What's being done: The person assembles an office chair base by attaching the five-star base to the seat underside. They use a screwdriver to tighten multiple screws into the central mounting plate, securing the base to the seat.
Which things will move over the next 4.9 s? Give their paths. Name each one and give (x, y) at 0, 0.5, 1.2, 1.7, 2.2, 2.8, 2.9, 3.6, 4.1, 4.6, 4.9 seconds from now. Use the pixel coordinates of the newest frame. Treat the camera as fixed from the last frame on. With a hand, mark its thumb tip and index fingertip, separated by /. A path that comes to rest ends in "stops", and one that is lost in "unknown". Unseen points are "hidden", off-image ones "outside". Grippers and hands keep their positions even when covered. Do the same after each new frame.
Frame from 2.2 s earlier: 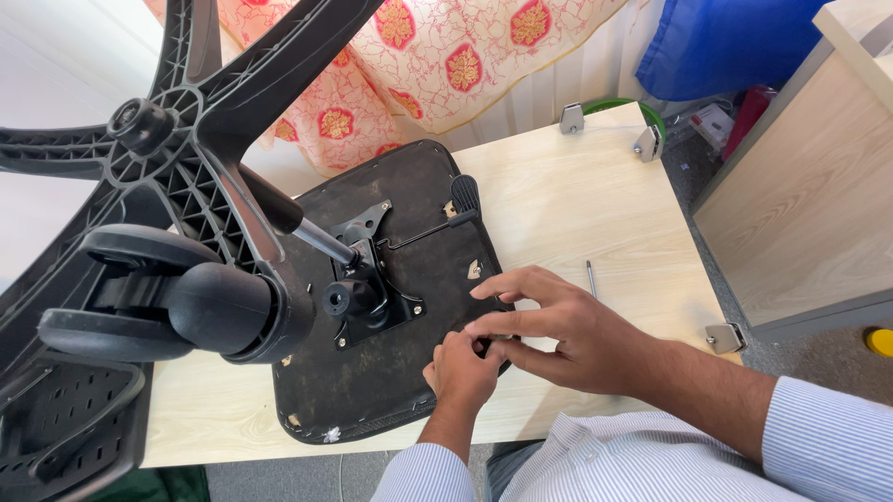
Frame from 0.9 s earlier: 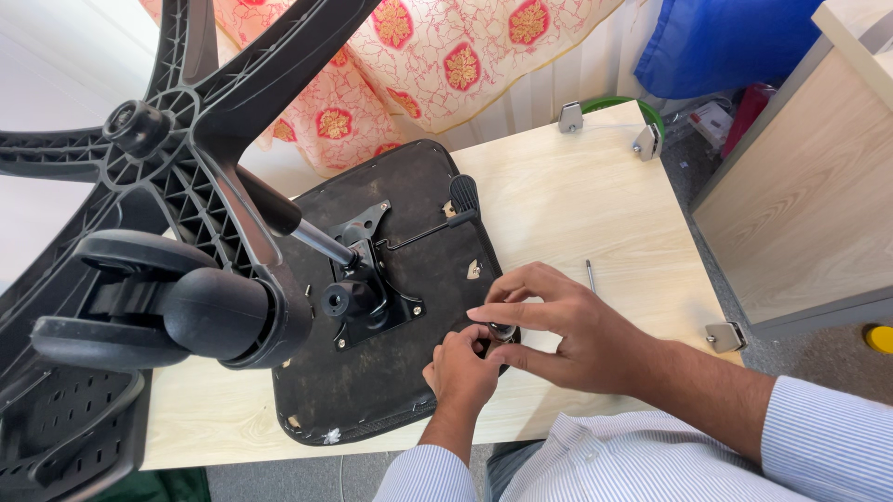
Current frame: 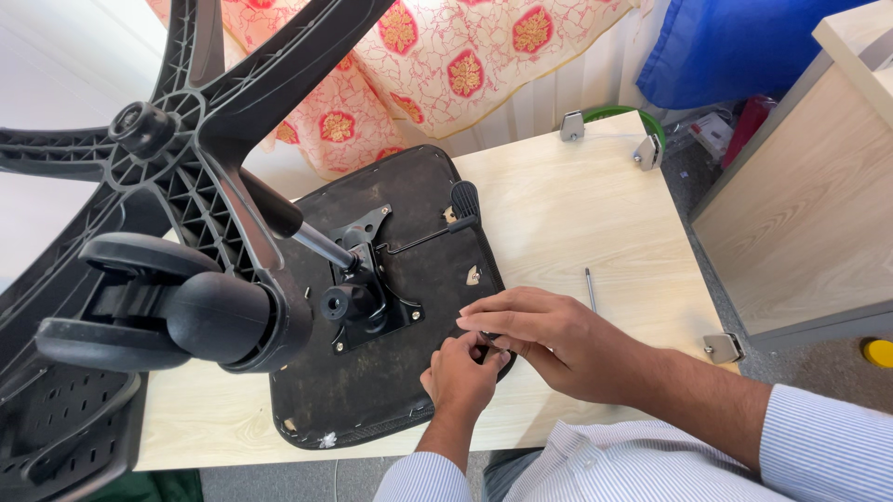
black crank-handle screwdriver: (488, 339) (489, 339) (492, 335) (492, 330) (490, 337) (491, 334) (493, 333) (494, 348) (496, 338) (516, 313) (492, 331)
left hand: (508, 357)/(496, 359) (508, 354)/(490, 353) (507, 355)/(496, 349) (504, 352)/(493, 346) (505, 354)/(492, 348) (504, 352)/(493, 351) (504, 352)/(492, 347) (504, 357)/(492, 358) (495, 345)/(488, 348) (431, 361)/(421, 360) (403, 366)/(401, 367)
right hand: (506, 342)/(464, 321) (504, 347)/(467, 332) (504, 342)/(466, 324) (501, 338)/(466, 315) (500, 342)/(466, 326) (500, 349)/(464, 322) (504, 344)/(465, 318) (496, 361)/(466, 345) (514, 349)/(474, 324) (523, 328)/(507, 293) (501, 340)/(479, 313)

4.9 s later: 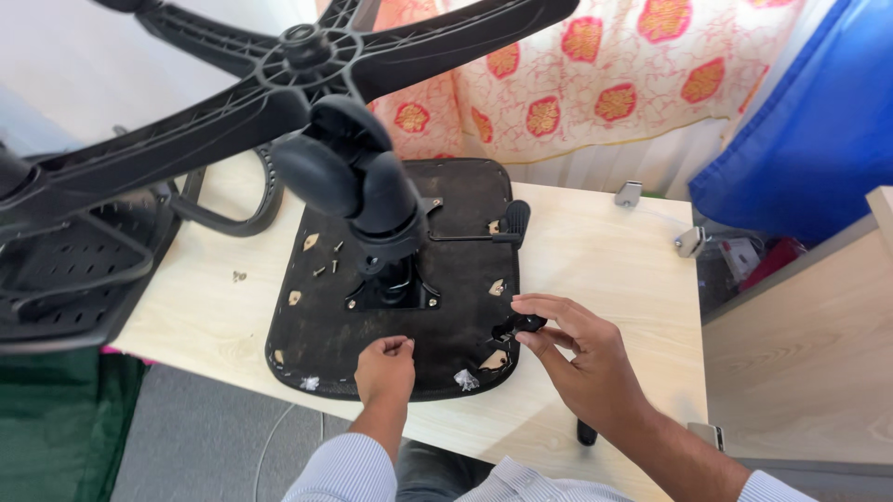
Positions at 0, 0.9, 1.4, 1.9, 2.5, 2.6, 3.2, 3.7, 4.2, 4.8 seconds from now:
black crank-handle screwdriver: (519, 325) (403, 310) (340, 291) (324, 290) (308, 288) (312, 283) (314, 292) (306, 290) (305, 287) (298, 279)
left hand: (409, 343)/(405, 344) (359, 334)/(353, 320) (358, 345)/(357, 298) (360, 341)/(361, 294) (361, 339)/(360, 292) (362, 339)/(361, 293) (366, 340)/(359, 309) (362, 343)/(359, 310) stops
right hand: (524, 336)/(514, 306) (406, 322)/(402, 296) (340, 300)/(341, 274) (330, 293)/(329, 269) (304, 282)/(298, 261) (308, 277)/(301, 255) (315, 282)/(299, 264) (311, 282)/(298, 257) (308, 283)/(294, 261) (308, 277)/(294, 251)

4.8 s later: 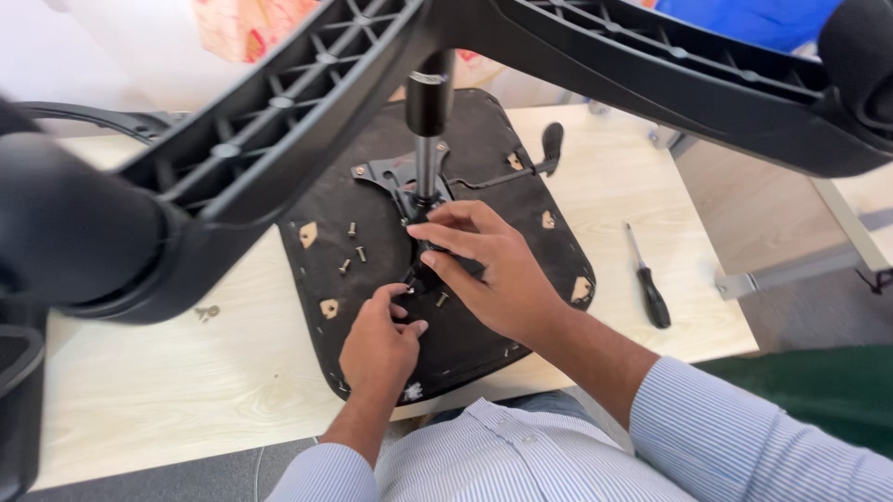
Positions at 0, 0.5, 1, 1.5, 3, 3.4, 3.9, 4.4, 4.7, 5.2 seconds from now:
left hand: (423, 328)/(404, 292) (422, 336)/(407, 295) (424, 338)/(410, 293) (425, 338)/(410, 293) (421, 343)/(408, 298) stops
right hand: (432, 258)/(410, 227) (427, 268)/(409, 232) (428, 266)/(405, 239) (441, 261)/(414, 228) (435, 276)/(415, 252) (445, 266)/(422, 231) (447, 262)/(424, 227) (445, 266)/(424, 232) (441, 272)/(422, 244) (442, 271)/(427, 238)

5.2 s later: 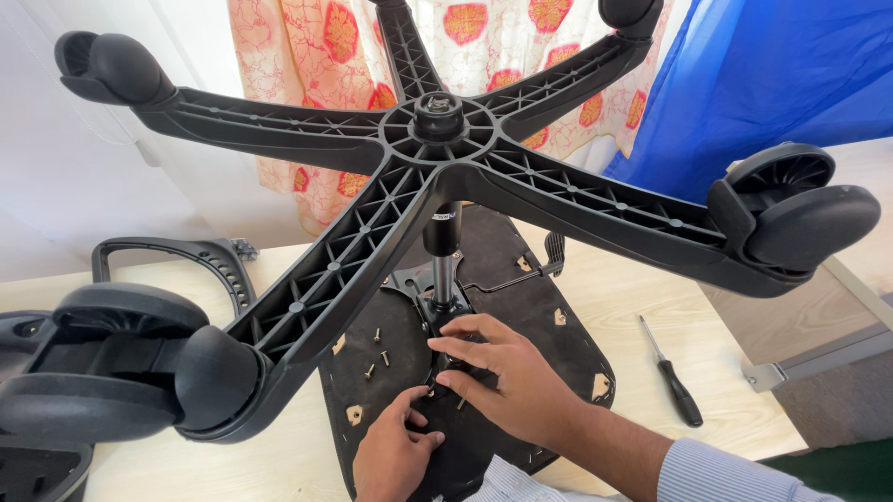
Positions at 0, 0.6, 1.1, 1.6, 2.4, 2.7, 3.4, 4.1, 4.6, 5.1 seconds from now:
right hand: (447, 374)/(431, 344) (444, 380)/(428, 355) (447, 374)/(425, 347) (452, 368)/(429, 338) (447, 377)/(430, 354) (452, 372)/(432, 341) (456, 370)/(439, 341) stops

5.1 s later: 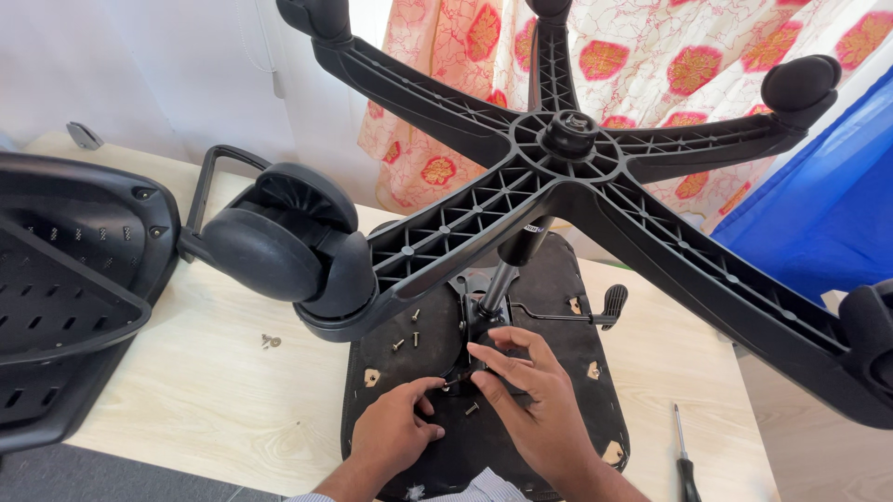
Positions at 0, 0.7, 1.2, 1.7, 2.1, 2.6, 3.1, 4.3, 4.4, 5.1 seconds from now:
black crank-handle screwdriver: (463, 368) (462, 368) (465, 365) (469, 361) (471, 357) (454, 361) (416, 346) (419, 330) (416, 327) (428, 317)
left hand: (438, 437)/(442, 385) (438, 435)/(442, 385) (436, 435)/(440, 385) (432, 433)/(434, 383) (434, 434)/(433, 382) (473, 368)/(465, 323) (455, 329)/(440, 341) (450, 306)/(443, 330) (447, 302)/(436, 331) (444, 304)/(432, 303)
right hand: (480, 377)/(473, 345) (480, 375)/(476, 337) (478, 375)/(478, 334) (481, 372)/(479, 333) (481, 366)/(477, 327) (468, 383)/(468, 324) (497, 452)/(511, 389) (518, 470)/(522, 410) unknown

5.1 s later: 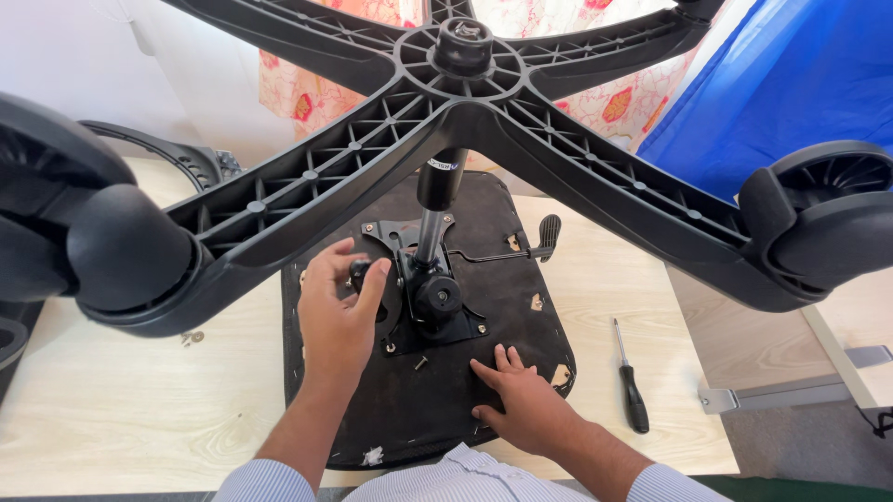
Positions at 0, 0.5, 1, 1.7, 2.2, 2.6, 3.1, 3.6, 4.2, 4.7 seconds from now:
black crank-handle screwdriver: (364, 279) (350, 295) (355, 299) (335, 311) (361, 299) (341, 306) (350, 295) (356, 285) (360, 301) (384, 289)
left hand: (379, 263)/(367, 264) (385, 270)/(377, 251) (340, 277)/(355, 257) (363, 279)/(358, 287) (348, 275)/(366, 264) (370, 279)/(346, 295) (371, 273)/(375, 288) (373, 270)/(362, 269) (395, 279)/(386, 303) (399, 278)/(407, 279)

